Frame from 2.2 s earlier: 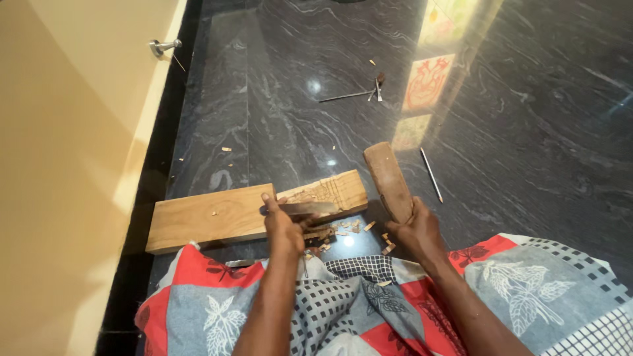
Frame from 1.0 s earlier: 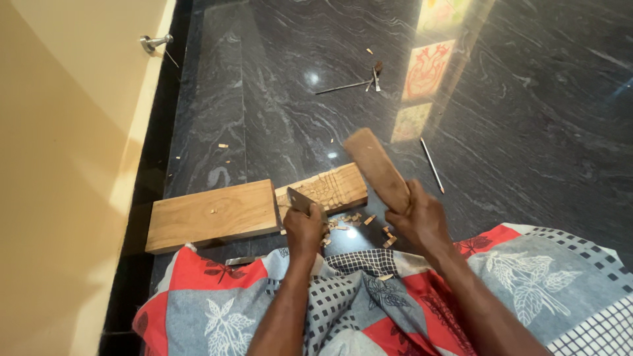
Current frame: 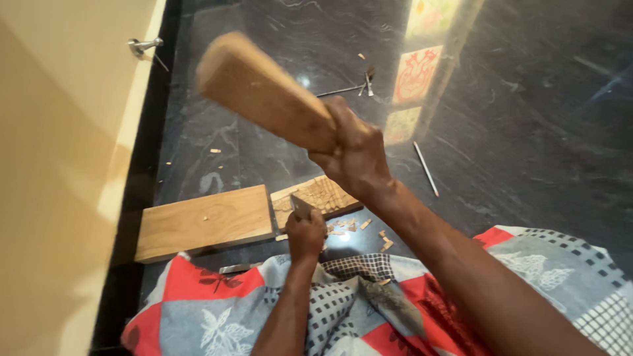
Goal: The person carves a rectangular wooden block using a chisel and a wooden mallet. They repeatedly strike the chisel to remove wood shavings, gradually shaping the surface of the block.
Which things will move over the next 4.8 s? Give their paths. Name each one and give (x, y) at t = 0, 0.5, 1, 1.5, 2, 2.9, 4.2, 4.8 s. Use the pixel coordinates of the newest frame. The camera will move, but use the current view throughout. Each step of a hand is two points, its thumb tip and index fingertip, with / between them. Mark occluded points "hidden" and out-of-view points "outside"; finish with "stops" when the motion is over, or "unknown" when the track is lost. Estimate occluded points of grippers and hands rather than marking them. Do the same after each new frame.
wooden mallet: (269, 95) (390, 168) (392, 165) (407, 78) (347, 51) (434, 153) (294, 192) (312, 184)
left hand: (312, 208)/(310, 214) (307, 205)/(310, 208) (305, 209)/(308, 211) (314, 206)/(313, 213) (314, 206)/(317, 215) (303, 207)/(309, 211) (322, 205)/(321, 214) (326, 206)/(325, 211)
right hand: (316, 141)/(321, 126) (384, 208)/(401, 190) (386, 205)/(401, 190) (380, 146)/(414, 115) (324, 131)/(338, 105) (422, 197)/(441, 185) (331, 161)/(328, 154) (358, 179)/(356, 170)

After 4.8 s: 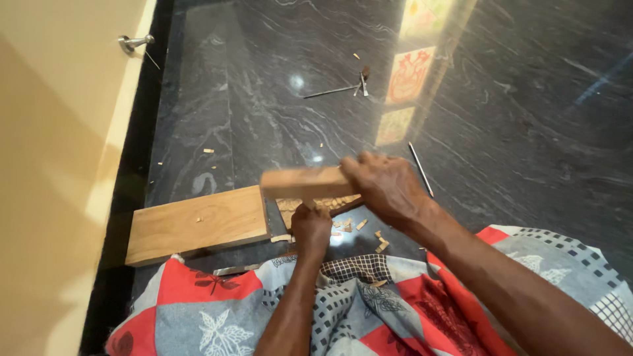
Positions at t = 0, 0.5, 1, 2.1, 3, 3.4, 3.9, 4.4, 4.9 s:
wooden mallet: (309, 183) (436, 162) (428, 164) (410, 170) (282, 154) (363, 153) (432, 161) (426, 165) (422, 167)
flat metal chisel blade: (310, 204) (300, 207) (305, 209) (304, 205) (305, 200) (349, 205) (300, 205) stops
left hand: (321, 206)/(320, 210) (306, 204)/(317, 214) (310, 208)/(312, 210) (316, 205)/(318, 213) (319, 207)/(323, 219) (343, 218)/(335, 209) (306, 205)/(308, 208) (311, 206)/(311, 209) (314, 205)/(317, 212)
right hand: (356, 179)/(354, 170) (421, 208)/(440, 197) (417, 209)/(434, 194) (404, 210)/(423, 191) (329, 156)/(329, 145) (398, 190)/(404, 170) (417, 208)/(436, 192) (417, 209)/(434, 193) (412, 212)/(428, 193)

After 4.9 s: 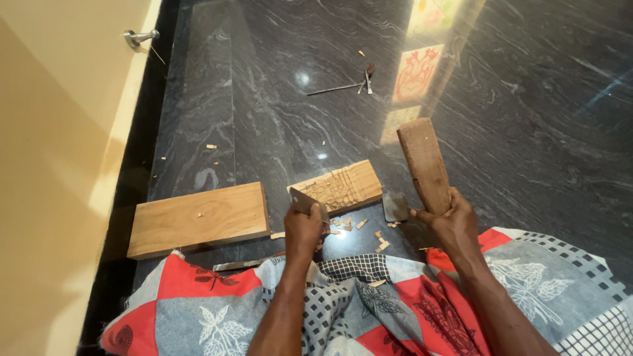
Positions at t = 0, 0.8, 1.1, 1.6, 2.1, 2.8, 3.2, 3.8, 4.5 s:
wooden mallet: (424, 166) (279, 155) (343, 44) (337, 162) (454, 158) (436, 164) (508, 80) (335, 31) (318, 158)
flat metal chisel blade: (307, 203) (310, 195) (312, 190) (342, 198) (296, 202) (304, 201) stops
left hand: (316, 204)/(318, 210) (322, 203)/(321, 212) (324, 200)/(321, 205) (346, 211)/(344, 210) (302, 198)/(308, 202) (312, 201)/(316, 208) (316, 203)/(316, 212) (318, 203)/(321, 210) (334, 200)/(331, 205)
right hand: (414, 211)/(431, 193) (340, 140)/(336, 132) (334, 106)/(348, 77) (387, 176)/(384, 159) (428, 206)/(447, 194) (425, 212)/(442, 190) (430, 152)/(471, 136) (340, 70)/(358, 50) (367, 178)/(364, 156)

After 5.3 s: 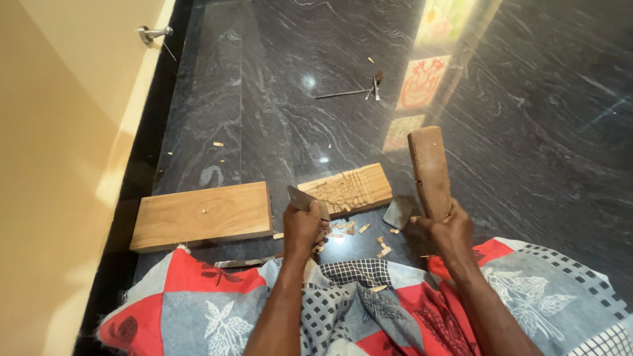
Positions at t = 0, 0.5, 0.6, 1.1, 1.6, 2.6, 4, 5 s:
wooden mallet: (430, 172) (425, 173) (424, 173) (417, 167) (297, 156) (328, 171) (354, 168) (387, 199)
flat metal chisel blade: (307, 202) (312, 203) (312, 204) (316, 201) (320, 196) (328, 199) (250, 200) (274, 208)
carved wooden block: (344, 191) (344, 191) (344, 191) (344, 191) (344, 191) (344, 191) (318, 204) (316, 207)
left hand: (315, 201)/(318, 206) (320, 205)/(325, 206) (320, 205)/(325, 206) (327, 204)/(325, 215) (330, 202)/(325, 209) (336, 199)/(336, 207) (266, 193)/(268, 192) (284, 211)/(277, 212)
right hand: (415, 218)/(432, 203) (414, 218)/(432, 200) (413, 219)/(432, 199) (406, 213)/(427, 194) (358, 159)/(348, 147) (377, 156)/(365, 146) (349, 206)/(370, 190) (382, 245)/(396, 228)

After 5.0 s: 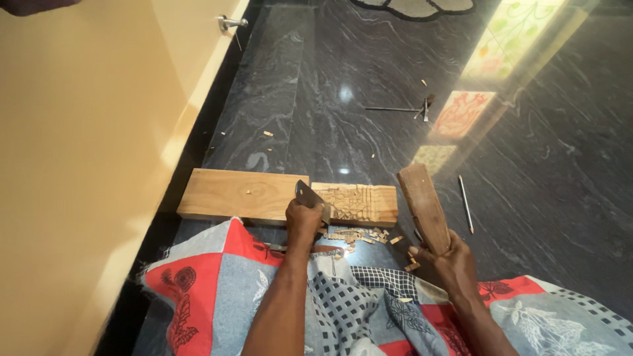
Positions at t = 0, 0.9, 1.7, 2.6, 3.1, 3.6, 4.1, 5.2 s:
wooden mallet: (424, 209) (489, 27) (305, 59) (309, 89) (429, 178) (404, 183) (393, 197) (424, 194)
flat metal chisel blade: (312, 199) (319, 193) (322, 193) (327, 193) (374, 227) (291, 190) (273, 188) (302, 175)
left hand: (320, 203)/(313, 204) (325, 197)/(317, 202) (327, 194)/(321, 199) (333, 198)/(323, 199) (369, 223)/(368, 216) (300, 191)/(300, 196) (281, 184)/(284, 191) (309, 177)/(312, 176)
right hand: (413, 252)/(428, 238) (433, 52)/(440, 63) (363, 87)/(367, 55) (361, 131)/(365, 117) (424, 218)/(449, 197) (393, 219)/(414, 211) (380, 230)/(393, 221) (411, 227)/(422, 223)

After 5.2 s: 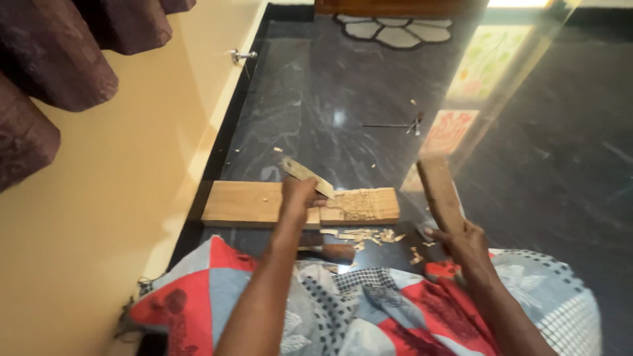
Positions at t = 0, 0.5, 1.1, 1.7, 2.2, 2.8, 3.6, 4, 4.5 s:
wooden mallet: (441, 196) (484, 206) (455, 207) (441, 208) hidden hidden (422, 166) (398, 186) (412, 185)
flat metal chisel blade: (307, 177) (316, 200) (316, 207) (321, 204) (324, 203) (327, 202) (376, 219) (293, 196) (306, 202)
left hand: (315, 180)/(318, 177) (326, 203)/(321, 214) (327, 211)/(325, 224) (329, 209)/(324, 222) (333, 209)/(328, 219) (335, 209)/(328, 215) (373, 232)/(369, 231) (300, 202)/(300, 212) (315, 207)/(316, 218)
right hand: (428, 233)/(439, 227) (460, 239)/(470, 245) (439, 249)/(452, 242) (432, 253)/(444, 239) (467, 80)/(490, 56) (393, 98)/(403, 83) (416, 209)/(439, 194) (402, 222)/(422, 208) (408, 221)/(420, 209)

